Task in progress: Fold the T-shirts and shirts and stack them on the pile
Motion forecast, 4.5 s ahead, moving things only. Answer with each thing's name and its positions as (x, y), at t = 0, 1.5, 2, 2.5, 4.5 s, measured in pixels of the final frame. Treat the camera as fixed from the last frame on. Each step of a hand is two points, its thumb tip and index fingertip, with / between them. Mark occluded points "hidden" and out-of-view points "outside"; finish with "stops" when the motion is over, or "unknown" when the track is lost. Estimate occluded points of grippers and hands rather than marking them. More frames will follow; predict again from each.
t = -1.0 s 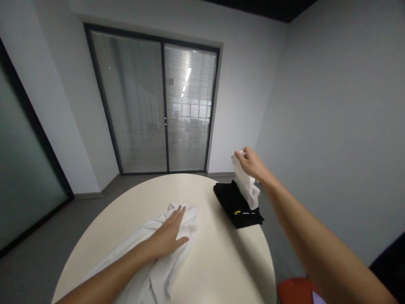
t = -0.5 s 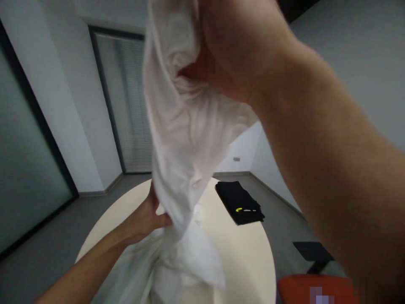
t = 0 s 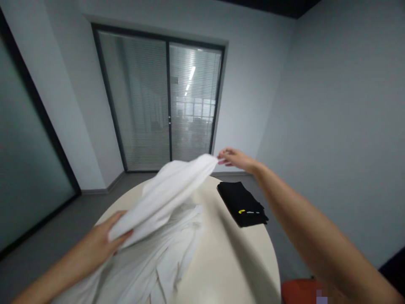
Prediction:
white T-shirt: (161, 196) (141, 248) (141, 248) hidden hidden
black T-shirt with yellow and white print: (242, 203) (183, 274) (170, 248) (155, 246) (155, 246)
plain black shirt: hidden (241, 201) (241, 201) (238, 205) (160, 236)
left hand: (128, 229)/(130, 218) (151, 277)/(149, 289) (118, 261)/(130, 247) unknown
right hand: (221, 151)/(221, 159) (210, 279)/(210, 234) (219, 223)/(226, 221) (232, 191)/(229, 187) (240, 189)/(244, 198)

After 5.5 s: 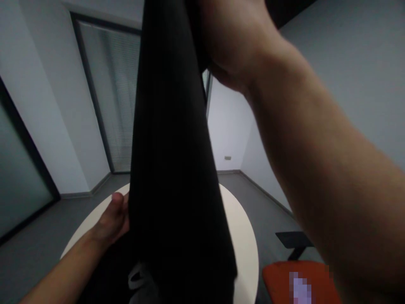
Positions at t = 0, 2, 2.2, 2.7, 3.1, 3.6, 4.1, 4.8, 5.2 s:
white shirt: hidden (168, 270) (151, 246) (142, 208) (152, 201) (143, 208) stops
white T-shirt: hidden (109, 235) (103, 218) (69, 235) (84, 236) (112, 231) stops
black T-shirt with pink lettering: (177, 169) (148, 242) (133, 227) (122, 197) (114, 204) (117, 204) stops
right hand: outside (179, 246)/(168, 209) (163, 222)/(156, 197) (155, 197)/(158, 179) (192, 202)/(194, 197) (191, 215)/(195, 202) stops

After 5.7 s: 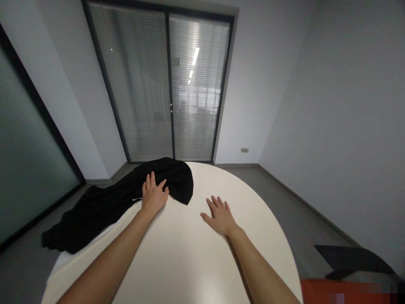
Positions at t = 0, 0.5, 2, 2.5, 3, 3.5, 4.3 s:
black T-shirt with pink lettering: (130, 193) (130, 191) (161, 225) (171, 224) (177, 230) (171, 232) (176, 228)
left hand: (166, 188)/(165, 181) (160, 175)/(160, 164) unknown

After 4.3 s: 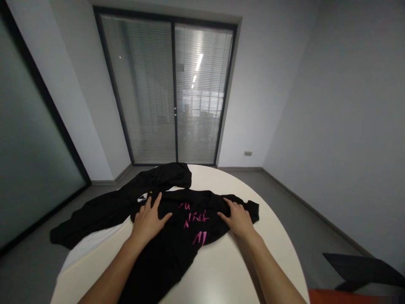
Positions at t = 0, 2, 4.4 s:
black T-shirt with pink lettering: (180, 230) (183, 218) (199, 214)
left hand: (167, 211)/(160, 194) (153, 193)/(154, 188) (148, 199)/(148, 204)
right hand: (222, 211)/(224, 200) (242, 194)/(247, 186) (255, 200)/(251, 201)

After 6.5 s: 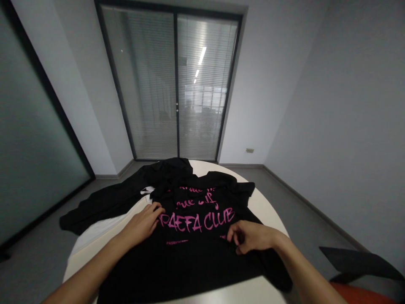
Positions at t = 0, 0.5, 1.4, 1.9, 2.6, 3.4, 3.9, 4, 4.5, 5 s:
black T-shirt with pink lettering: (196, 231) (196, 229) (192, 222) (193, 220) (192, 215) (192, 217) (193, 220) (191, 220) (194, 228) (194, 228)
left hand: (155, 220)/(165, 213) (167, 214)/(171, 203) (167, 183)/(162, 173) (170, 189)/(166, 186) (122, 150)/(120, 152) (142, 182)/(133, 178) (139, 193)/(135, 182) (134, 194)/(132, 182) (138, 199)/(144, 185) (142, 193)/(148, 182)
right hand: (240, 261)/(228, 245) (222, 229)/(220, 221) (224, 177)/(228, 169) (233, 180)/(230, 178) (225, 163)/(229, 151) (251, 179)/(253, 177) (239, 192)/(242, 195) (241, 191)/(244, 194) (207, 211)/(209, 212) (187, 264)/(182, 244)

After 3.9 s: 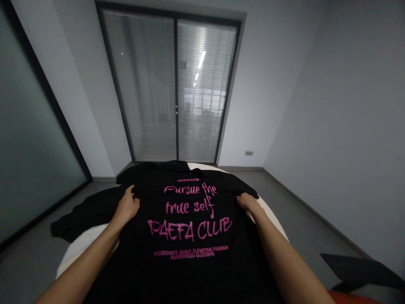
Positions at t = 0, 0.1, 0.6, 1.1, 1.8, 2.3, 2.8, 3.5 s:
black T-shirt with pink lettering: (190, 230) (188, 229) (189, 242) stops
left hand: (136, 198)/(131, 186) (130, 199)/(128, 187) (134, 204)/(140, 190) (138, 198)/(145, 187) (170, 231)/(180, 219) (171, 221)/(175, 211) outside outside/(246, 292)
right hand: (238, 197)/(241, 200) (240, 195)/(243, 198) (205, 217)/(207, 219) (183, 276)/(179, 253) outside (187, 280)/(180, 265) (222, 209)/(218, 201) (220, 205)/(220, 196)

